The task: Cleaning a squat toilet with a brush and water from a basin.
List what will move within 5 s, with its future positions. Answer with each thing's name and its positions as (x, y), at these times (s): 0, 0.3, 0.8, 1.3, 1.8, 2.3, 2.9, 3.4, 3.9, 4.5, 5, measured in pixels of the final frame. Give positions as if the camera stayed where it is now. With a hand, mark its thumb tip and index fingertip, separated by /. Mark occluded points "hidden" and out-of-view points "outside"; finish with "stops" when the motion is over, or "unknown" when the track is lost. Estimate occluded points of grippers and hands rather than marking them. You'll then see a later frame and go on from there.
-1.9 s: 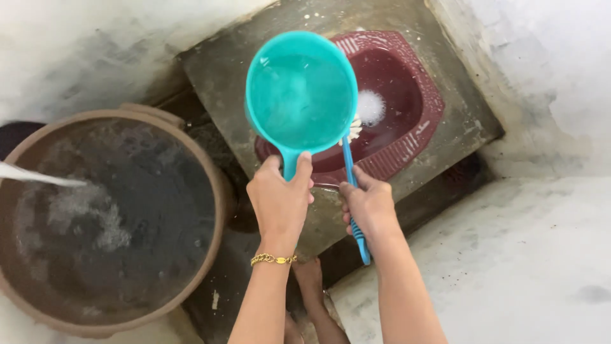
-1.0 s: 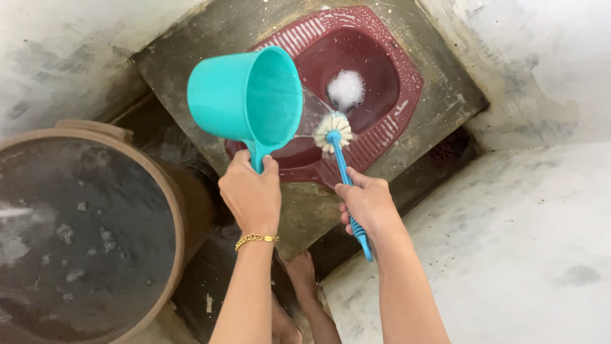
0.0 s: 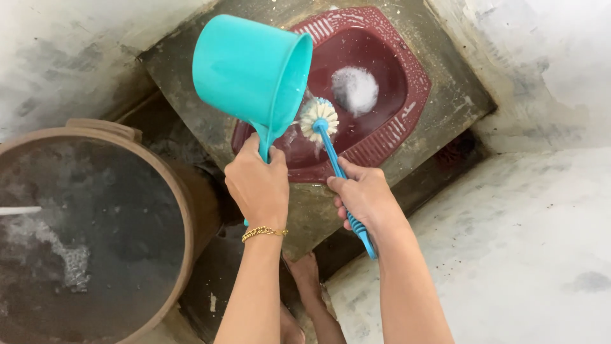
turquoise plastic water dipper: (254, 81) (261, 74) (283, 68) (263, 78) (263, 117) (187, 239) outside outside outside outside outside
blue toilet brush with white bristles: (339, 175) (333, 178) (332, 178) (323, 187) (304, 261) outside hidden outside outside outside outside
left hand: (275, 147)/(270, 142) (277, 145)/(269, 132) (278, 143)/(269, 119) (278, 142)/(278, 145) (262, 184)/(277, 194) (200, 323)/(228, 323) outside outside outside outside outside
right hand: (331, 181)/(340, 157) (327, 183)/(335, 158) (325, 183)/(335, 158) (323, 178)/(330, 151) (335, 203)/(349, 176) (312, 287)/(332, 245) outside outside outside (154, 313)/(152, 318) (184, 285)/(182, 289)

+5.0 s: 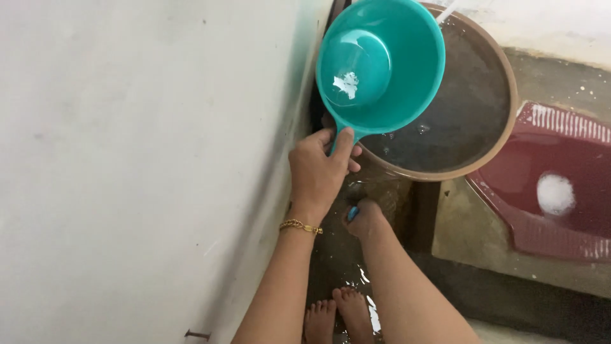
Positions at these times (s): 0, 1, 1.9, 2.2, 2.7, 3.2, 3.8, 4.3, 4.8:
turquoise plastic water dipper: (378, 72) (386, 73) (419, 86) (406, 77) (418, 86) (420, 116) (462, 113) (435, 152) (479, 122)
blue toilet brush with white bristles: (354, 209) (458, 225) (450, 237) stops
left hand: (351, 130)/(354, 146) (359, 122)/(364, 140) (393, 138)/(396, 155) (386, 137)/(402, 151) (420, 144)/(427, 158) (423, 161)/(428, 186) (363, 157)/(364, 163) (372, 154)/(374, 159) (417, 122)/(420, 128)
right hand: (359, 198)/(355, 199) (492, 217)/(477, 212) (441, 192)/(424, 194) (457, 178)/(435, 180) (458, 121)/(413, 154) (444, 150)/(431, 159) (473, 168)/(489, 160) (451, 186)/(462, 183) (496, 157)/(489, 173)

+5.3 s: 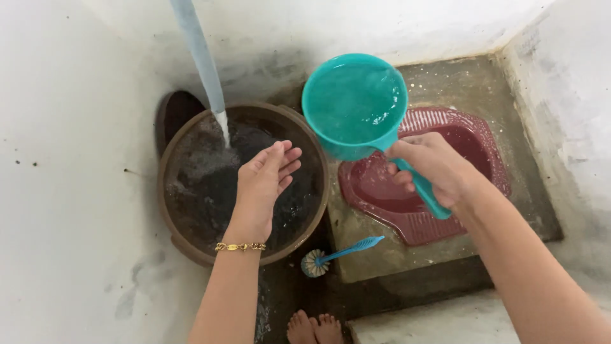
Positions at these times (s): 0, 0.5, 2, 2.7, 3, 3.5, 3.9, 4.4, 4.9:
turquoise plastic water dipper: (358, 113) (427, 111) (564, 144) (587, 212) (592, 230) (597, 266) (555, 267) (474, 243) (449, 213)
left hand: (279, 145)/(293, 145) (321, 113)/(332, 117) (425, 90)/(427, 96) (523, 119)/(515, 127) (541, 132)/(531, 140) (531, 135)/(524, 143) (492, 146)/(484, 153) (420, 153)/(414, 159) (378, 145)/(376, 150)
right hand: (385, 153)/(382, 161) (447, 140)/(443, 142) (559, 147)/(552, 148) (574, 216)/(576, 214) (576, 239)/(578, 238) (573, 280)/(578, 274) (536, 280)/(534, 274) (449, 265)/(448, 274) (421, 255)/(431, 251)

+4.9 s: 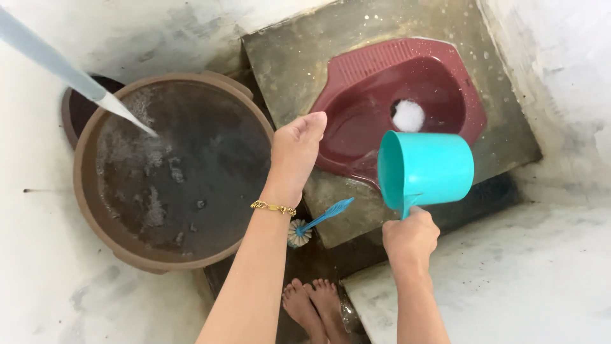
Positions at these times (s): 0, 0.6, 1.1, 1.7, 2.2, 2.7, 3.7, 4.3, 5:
turquoise plastic water dipper: (423, 172) (356, 117) (180, 136) (164, 173) (169, 179) (161, 147) (377, 31) (460, 32) (578, 81)
left hand: (323, 117)/(326, 120) (244, 151)/(256, 143) (97, 205)/(121, 189) (60, 232)/(88, 214) (61, 224)/(91, 206) (74, 191)/(105, 172) (244, 37)/(260, 38) (291, 39)/(301, 42) (404, 17)/(402, 27)
right hand: (396, 223)/(407, 216) (355, 195)/(353, 169) (230, 205)/(221, 173) (207, 227)/(205, 196) (204, 214)/(224, 216) (208, 190)/(209, 203) (398, 68)/(397, 75) (468, 54)/(471, 56) (553, 121)/(553, 121)

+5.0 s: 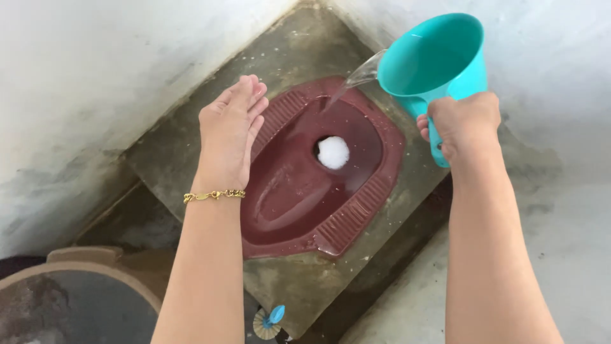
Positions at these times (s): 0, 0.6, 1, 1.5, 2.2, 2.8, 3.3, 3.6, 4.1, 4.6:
turquoise plastic water dipper: (434, 69) (526, 129) (529, 168) (475, 216) (409, 267) (336, 255) (151, 312) outside outside outside
left hand: (246, 79)/(258, 81) (275, 85)/(283, 87) (264, 113)/(275, 112) (278, 195)/(286, 189) (222, 287)/(226, 264) (145, 338)/(162, 304) outside outside outside outside
right hand: (433, 110)/(433, 109) (518, 173)/(514, 171) (519, 214)/(514, 208) (468, 259)/(462, 257) (402, 321)/(402, 334) (337, 328)/(340, 330) outside outside outside outside

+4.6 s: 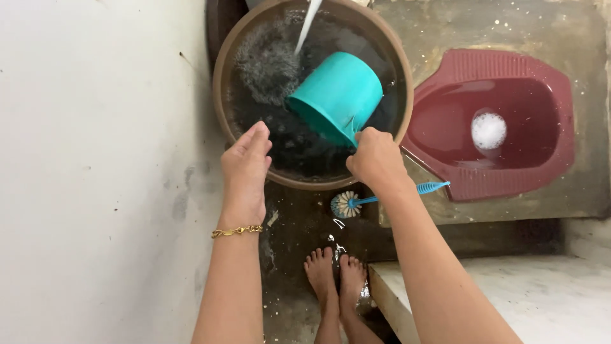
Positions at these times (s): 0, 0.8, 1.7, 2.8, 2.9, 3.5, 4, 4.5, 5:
turquoise plastic water dipper: (336, 98) (367, 103) (511, 20) outside outside (539, 47) (539, 126) (508, 176) (447, 243)
left hand: (263, 129)/(264, 125) (292, 119)/(291, 114) (392, 14)/(384, 20) (382, 21)/(377, 27) (379, 28)/(374, 32) (367, 68)/(363, 68) (341, 125)/(339, 117) (319, 172)/(317, 156) (300, 238)/(300, 214)
right hand: (356, 160)/(360, 139) (386, 153)/(386, 168) (531, 87)/(519, 99) (513, 40)/(510, 52) (516, 46)/(513, 56) (527, 106)/(525, 112) (522, 189)/(521, 195) (490, 247)/(495, 246) (440, 316)/(456, 307)

